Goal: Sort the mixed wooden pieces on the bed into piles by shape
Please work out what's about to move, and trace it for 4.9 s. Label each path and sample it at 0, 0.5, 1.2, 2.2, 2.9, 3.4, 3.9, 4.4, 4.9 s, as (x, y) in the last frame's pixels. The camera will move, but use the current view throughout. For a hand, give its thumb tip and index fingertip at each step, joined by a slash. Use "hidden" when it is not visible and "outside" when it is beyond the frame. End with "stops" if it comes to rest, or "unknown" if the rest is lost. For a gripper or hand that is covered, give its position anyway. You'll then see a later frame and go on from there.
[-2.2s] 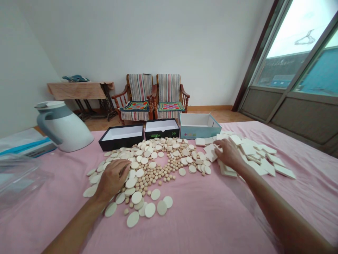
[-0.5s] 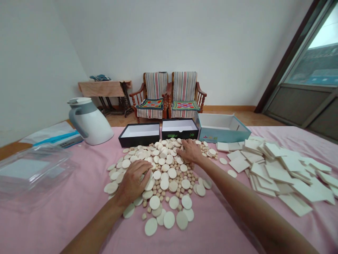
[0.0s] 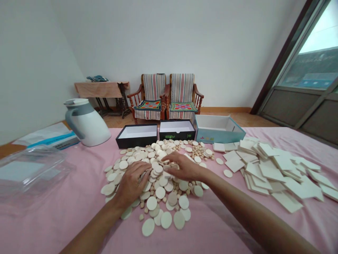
plain black box: (137, 135) (137, 135) (137, 135) (137, 135) (143, 130) stops
left hand: (149, 171)/(153, 168) (159, 148)/(163, 145) (162, 157)/(161, 161) (155, 145)/(158, 144) (147, 136)/(148, 133) (165, 152)/(166, 152) (147, 160)/(149, 162) (176, 201)/(179, 183) (175, 199)/(178, 182)
right hand: (168, 167)/(164, 159) (174, 141)/(172, 142) (171, 162)/(163, 162) (183, 151)/(175, 150) (182, 134)/(178, 133) (180, 153)/(177, 149) (194, 156)/(190, 158) (195, 168)/(189, 158) (198, 156)/(195, 154)

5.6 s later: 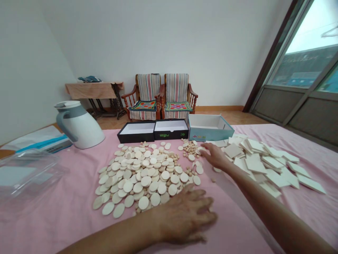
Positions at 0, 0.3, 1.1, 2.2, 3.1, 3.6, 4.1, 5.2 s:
pile of wooden discs and beads: (145, 176) (146, 177) (144, 174) (147, 183) (146, 183) (148, 181) (151, 181) (145, 178)
left hand: (209, 241)/(215, 217) (219, 216)/(214, 214) (186, 190)/(186, 190) (144, 173)/(142, 168) (144, 172)/(143, 166) (143, 169)/(142, 163) (156, 164)/(154, 160) (170, 191)/(174, 176)
right hand: (202, 149)/(201, 147) (191, 149)/(193, 149) (195, 148)/(191, 146) (158, 167)/(155, 154) (159, 166)/(154, 154) (211, 141)/(209, 136) (217, 147)/(214, 141) (205, 166)/(202, 159)

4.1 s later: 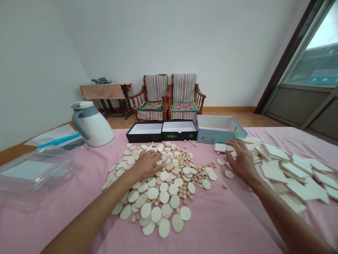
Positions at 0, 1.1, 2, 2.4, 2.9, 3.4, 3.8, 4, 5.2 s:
pile of wooden discs and beads: (158, 182) (152, 179) (149, 180) (148, 186) (145, 186) (139, 177) (142, 177) stops
left hand: (164, 166)/(162, 160) (179, 195)/(182, 179) (177, 178)/(180, 171) (154, 161)/(155, 161) (162, 181)/(166, 168) (198, 220)/(204, 203) (207, 193)/(213, 189) (204, 190)/(205, 190) (226, 190)/(228, 188)
right hand: (229, 150)/(226, 143) (216, 170)/(212, 163) (184, 170)/(180, 158) (167, 167)/(162, 156) (190, 156)/(187, 145) (174, 163)/(166, 155) (230, 173)/(226, 174) (225, 174)/(221, 173) (217, 149)/(209, 146)

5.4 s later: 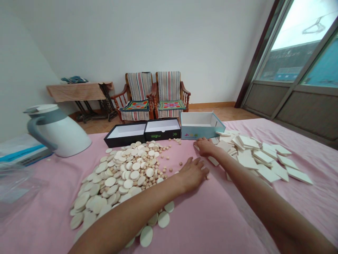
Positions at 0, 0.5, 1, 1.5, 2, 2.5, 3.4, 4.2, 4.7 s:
pile of wooden squares: (252, 155) (250, 158) (251, 158) (247, 161) (249, 158) (253, 154) (250, 157) (246, 158) (246, 158)
left hand: (206, 177)/(206, 174) (184, 173)/(184, 175) (199, 184)/(203, 179) (197, 185)/(198, 188) (174, 187)/(178, 186) (170, 188)/(177, 183) (170, 189)/(177, 182) (172, 188)/(176, 186) (165, 179)/(164, 181)
right hand: (200, 149)/(195, 147) (220, 148)/(211, 144) (222, 152)/(215, 148) (228, 140)/(223, 130) (217, 136)/(216, 132) (201, 144)/(200, 146) (238, 148)/(235, 144) (204, 177)/(197, 170) (162, 210)/(164, 181)

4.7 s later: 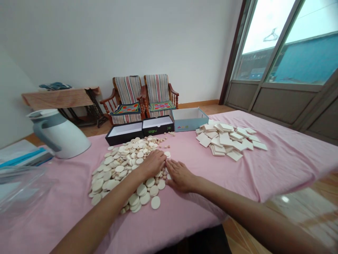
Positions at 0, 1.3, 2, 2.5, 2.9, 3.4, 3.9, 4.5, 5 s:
pile of wooden discs and beads: (131, 171) (133, 178) (135, 181) (134, 182) (135, 181) (133, 179) (130, 181) (125, 190) (121, 183)
left hand: (165, 162)/(165, 164) (131, 159)/(135, 158) (125, 157)/(128, 157) (124, 153)/(127, 152) (148, 144)/(151, 142) (156, 145)/(154, 145) (150, 152)/(148, 154) (137, 152)/(136, 154) (141, 166)/(143, 160)
right hand: (166, 183)/(165, 163) (167, 144)/(161, 143) (146, 145)/(146, 145) (132, 154)/(130, 152) (166, 148)/(164, 147) (167, 167)/(163, 153) (155, 172)/(150, 156) (140, 171)/(134, 159) (158, 150)/(152, 146)

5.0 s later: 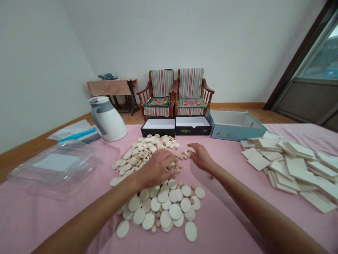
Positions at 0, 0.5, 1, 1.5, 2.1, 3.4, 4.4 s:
pile of wooden discs and beads: (154, 183) (148, 174) (147, 174) stops
left hand: (177, 172)/(178, 164) (202, 214)/(201, 207) (180, 184)/(188, 184) (169, 167)/(171, 164) (166, 168)/(167, 167) (167, 170)/(169, 170) (166, 170)/(169, 169)
right hand: (192, 155)/(186, 148) (178, 160)/(170, 154) (218, 178)/(211, 172) (182, 175)/(176, 170) (185, 173)/(179, 170) (219, 137)/(220, 134) (203, 128)/(199, 125)

